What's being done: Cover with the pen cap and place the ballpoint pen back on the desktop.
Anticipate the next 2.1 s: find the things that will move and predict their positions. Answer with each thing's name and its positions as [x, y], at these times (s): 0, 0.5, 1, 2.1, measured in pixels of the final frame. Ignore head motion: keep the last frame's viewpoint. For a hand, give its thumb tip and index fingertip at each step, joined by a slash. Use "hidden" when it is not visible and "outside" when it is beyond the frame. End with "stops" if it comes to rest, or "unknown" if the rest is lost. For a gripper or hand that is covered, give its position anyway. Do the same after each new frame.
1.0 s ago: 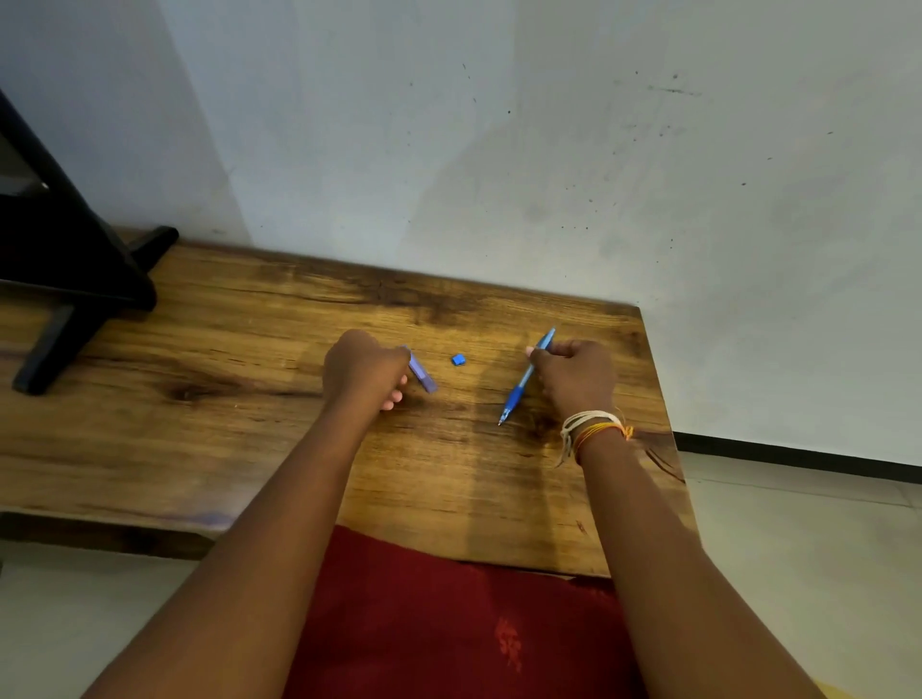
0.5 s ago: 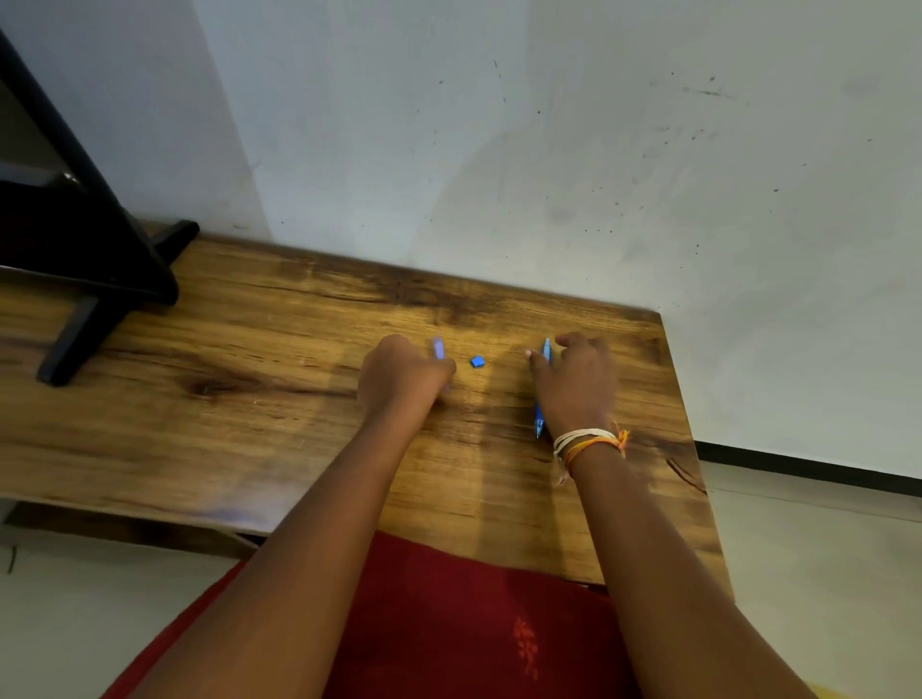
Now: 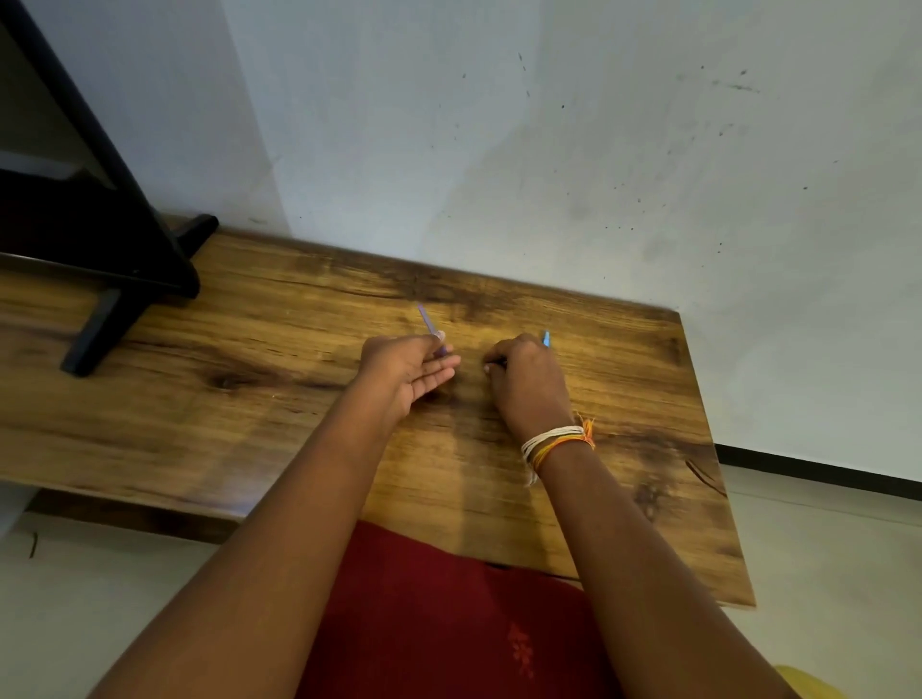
translucent purple plastic tube: [431, 327] [445, 325] [452, 318] [505, 357]
small blue cap: [492, 346] [487, 332] [488, 324] [511, 390]
left hand: [447, 337]/[450, 346] [469, 317]/[472, 324] [479, 316]/[476, 315] [506, 362]/[504, 370]
right hand: [496, 361]/[488, 352] [486, 336]/[490, 322] [493, 329]/[495, 319] [541, 376]/[555, 391]

